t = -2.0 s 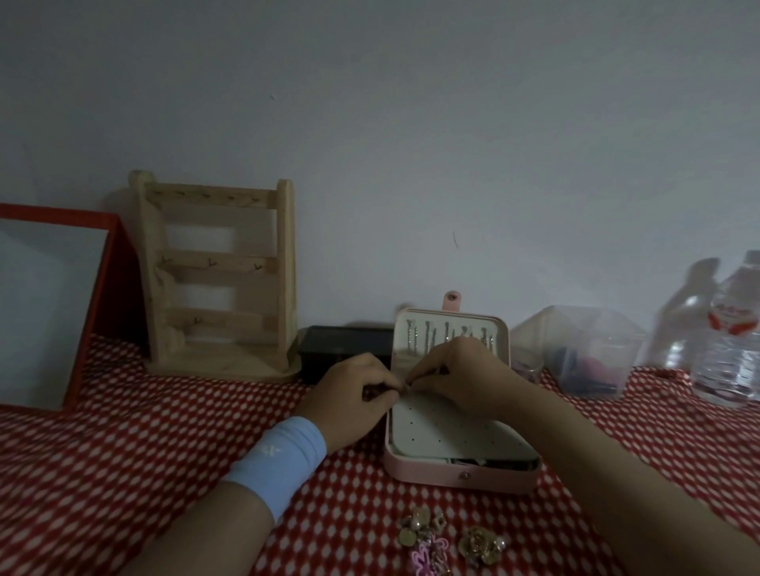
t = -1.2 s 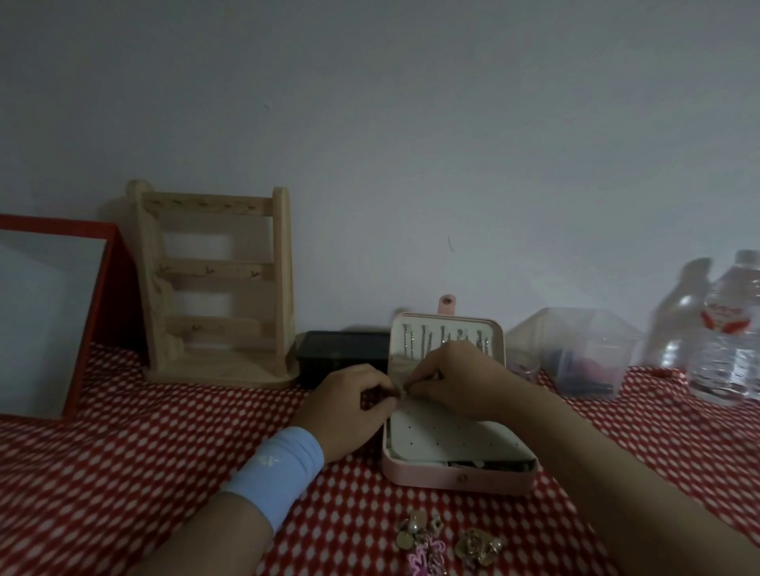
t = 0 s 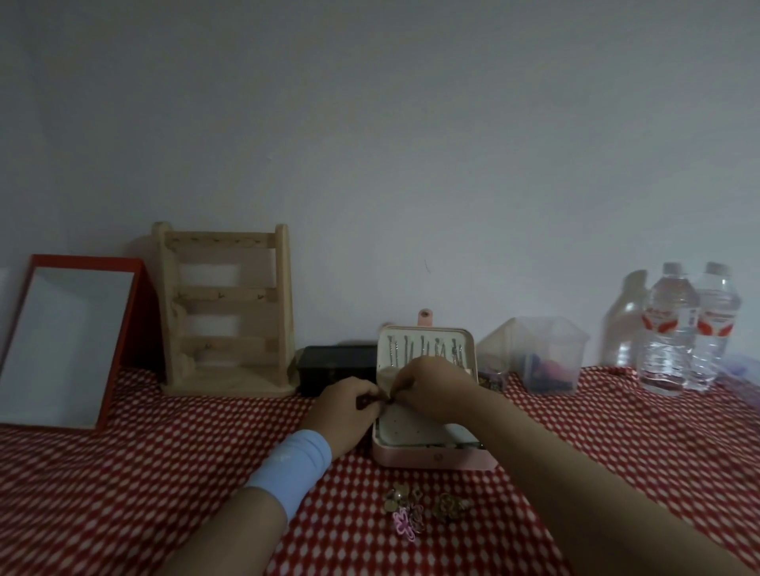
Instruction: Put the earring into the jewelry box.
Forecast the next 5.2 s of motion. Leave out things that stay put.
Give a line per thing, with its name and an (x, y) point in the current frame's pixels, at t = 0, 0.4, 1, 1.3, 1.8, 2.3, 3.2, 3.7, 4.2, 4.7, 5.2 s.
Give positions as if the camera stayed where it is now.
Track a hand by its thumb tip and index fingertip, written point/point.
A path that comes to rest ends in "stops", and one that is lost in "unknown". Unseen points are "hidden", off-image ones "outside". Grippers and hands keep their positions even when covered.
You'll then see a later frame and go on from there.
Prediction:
small silver earring: hidden hidden hidden (401, 494) (406, 432) (399, 419) (393, 405) (412, 349) (411, 384) (404, 392) (404, 393)
left hand: (383, 397)/(388, 395) (384, 398)/(390, 396) (392, 482)/(398, 476) (394, 493)/(401, 487) (400, 453)/(408, 444) (392, 428)/(400, 429) (391, 411)/(399, 409) (411, 349)/(417, 355) (387, 369)/(392, 370) (397, 388)/(405, 391) (400, 390)/(407, 388)
right hand: (397, 390)/(388, 393) (398, 388)/(389, 393) (411, 484)/(389, 476) (417, 493)/(403, 488) (413, 425)/(408, 437) (406, 417)/(399, 425) (396, 414)/(392, 403) (414, 347)/(410, 350) (415, 381)/(408, 381) (414, 386)/(404, 388) (412, 388)/(405, 388)

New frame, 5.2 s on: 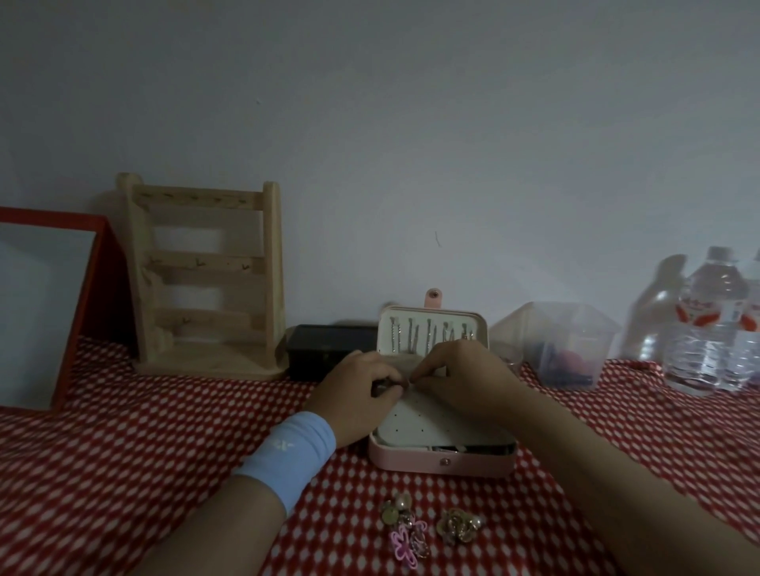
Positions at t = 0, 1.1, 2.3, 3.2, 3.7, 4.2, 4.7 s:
small silver earring: (407, 384) (409, 383) (407, 382) (413, 352) (420, 385) (410, 383) (409, 381)
left hand: (403, 380)/(410, 378) (400, 383)/(406, 377) (393, 377)/(405, 377) (408, 353)/(414, 354) (394, 369)/(409, 370) (392, 378)/(407, 382) (394, 381)/(408, 381)
right hand: (416, 378)/(408, 378) (414, 372)/(406, 374) (413, 374)/(407, 378) (419, 356)/(412, 361) (424, 377)/(414, 373) (416, 381)/(407, 377) (417, 375)/(406, 373)

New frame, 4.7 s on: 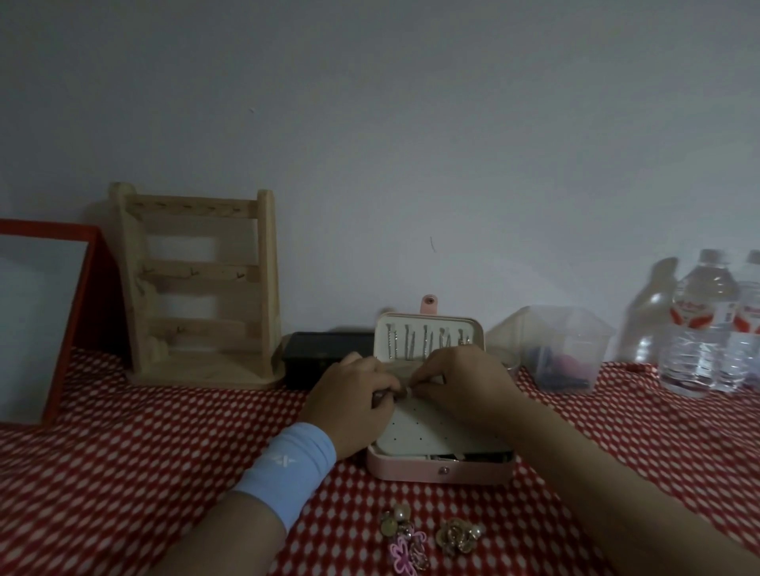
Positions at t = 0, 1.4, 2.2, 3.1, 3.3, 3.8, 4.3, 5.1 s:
small silver earring: (406, 388) (410, 390) (412, 362) (411, 387) (411, 389) (407, 393) (414, 390) hidden
left hand: (392, 389)/(405, 389) (395, 388)/(413, 382) (408, 364)/(410, 359) (390, 382)/(405, 385) (392, 385)/(405, 389) (390, 386)/(403, 385) (396, 386)/(413, 380) (392, 501)/(397, 497)
right hand: (414, 382)/(404, 380) (419, 385)/(410, 385) (416, 358)/(414, 370) (418, 381)/(408, 380) (417, 383)/(407, 381) (411, 385)/(402, 388) (426, 373)/(417, 344) (401, 503)/(386, 494)

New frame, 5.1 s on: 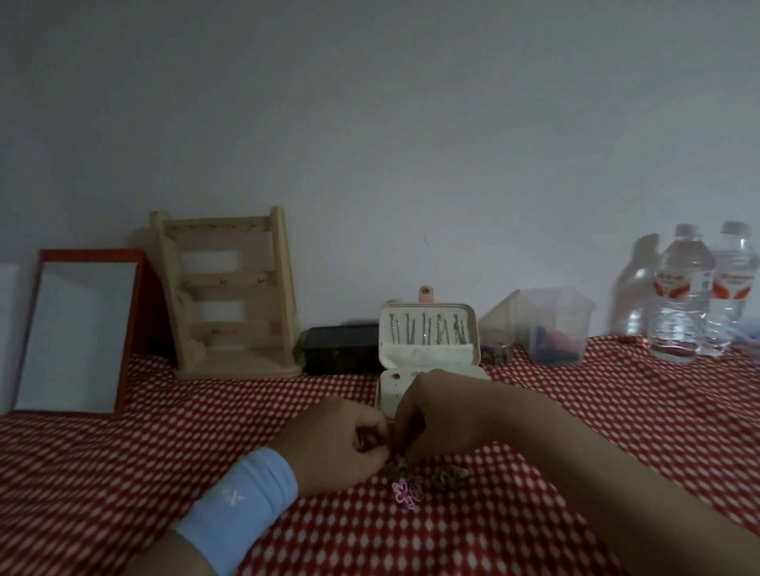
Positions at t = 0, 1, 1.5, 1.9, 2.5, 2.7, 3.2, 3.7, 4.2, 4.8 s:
gold pearl earring: hidden (394, 464) (401, 410) (394, 413) (396, 401) (396, 393) (397, 356) (394, 369) (390, 389) (389, 388)
left hand: (392, 450)/(398, 449) (388, 453)/(395, 457) (386, 419)/(400, 412) (385, 413)/(392, 424) (390, 401)/(401, 414) (392, 401)/(408, 414) (394, 351)/(404, 367) (389, 371)/(397, 377) (382, 390)/(391, 390) (380, 390)/(389, 384)
right hand: (401, 453)/(390, 447) (397, 461)/(386, 447) (405, 398)/(404, 411) (408, 421)/(412, 433) (396, 411)/(397, 411) (400, 400)/(406, 408) (400, 357)/(398, 351) (399, 369)/(395, 369) (399, 382)/(392, 382) (397, 385)/(387, 385)

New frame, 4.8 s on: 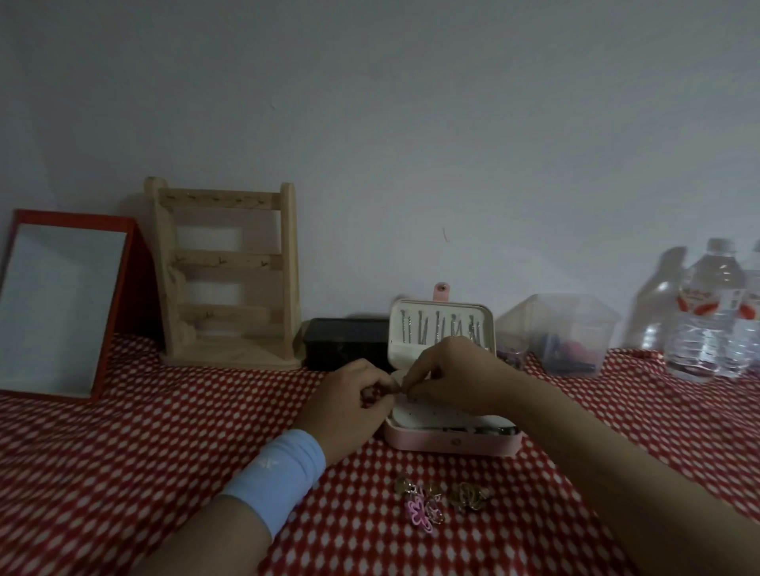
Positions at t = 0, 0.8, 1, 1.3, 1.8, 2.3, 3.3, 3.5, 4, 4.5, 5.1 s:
gold pearl earring: (401, 392) (419, 396) stops
gold pearl earring: hidden hidden hidden (419, 489) (412, 443) (406, 425) (411, 415) (411, 416) (431, 379) (425, 380) (424, 373)
left hand: (392, 393)/(401, 387) (409, 416)/(414, 422) (414, 450)/(419, 457) (407, 487)/(414, 471) (400, 438)/(408, 446) (396, 424)/(404, 430) (394, 424)/(404, 426) (396, 422)/(405, 425) (406, 397)/(412, 388) (412, 372)/(421, 381) (418, 383)/(418, 390)
right hand: (411, 389)/(399, 388) (438, 438)/(423, 434) (440, 478)/(418, 472) (433, 477)/(420, 475) (420, 451)/(408, 432) (408, 438)/(404, 421) (410, 421)/(403, 410) (410, 422)/(403, 412) (437, 384)/(432, 378) (434, 373)/(422, 375) (436, 367)/(420, 363)

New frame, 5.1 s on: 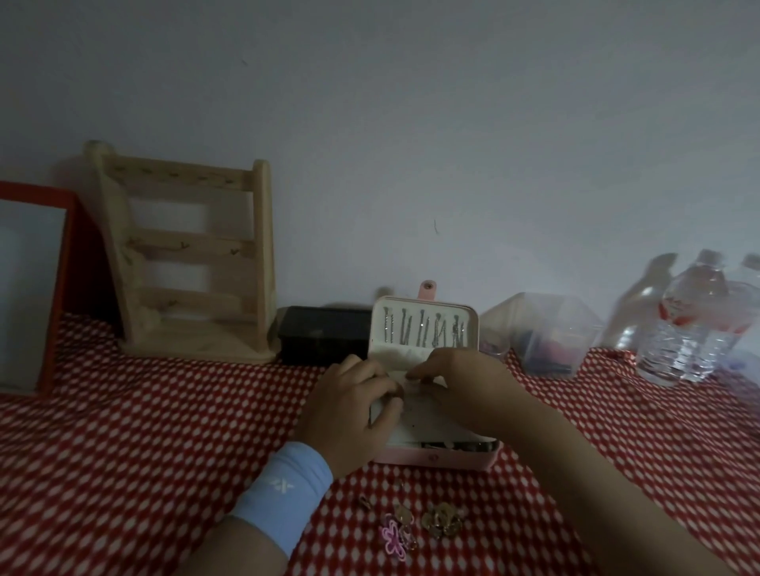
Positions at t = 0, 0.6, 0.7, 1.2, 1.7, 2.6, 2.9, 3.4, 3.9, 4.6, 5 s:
gold pearl earring: (405, 380) (419, 399) stops
small dark ring-shaped earring: (365, 502) (365, 502) (365, 502) (370, 505) (380, 464) (406, 429) (438, 375) (425, 377) (424, 379) (439, 388) (439, 388)
left hand: (399, 397)/(398, 400) (400, 397)/(405, 386) (406, 410)/(412, 401) (374, 509)/(384, 500) (370, 474)/(377, 464) (396, 436)/(411, 436) (432, 378)/(436, 377) (404, 367)/(417, 362) (414, 374)/(419, 359) (408, 400)/(417, 396) (428, 501)/(434, 493)
right hand: (418, 376)/(401, 369) (434, 398)/(422, 391) (425, 427)/(414, 420) (398, 486)/(383, 472) (386, 476)/(376, 457) (408, 439)/(400, 420) (443, 382)/(437, 373) (431, 377)/(422, 368) (431, 379)/(419, 376) (432, 431)/(421, 427) (453, 500)/(430, 497)

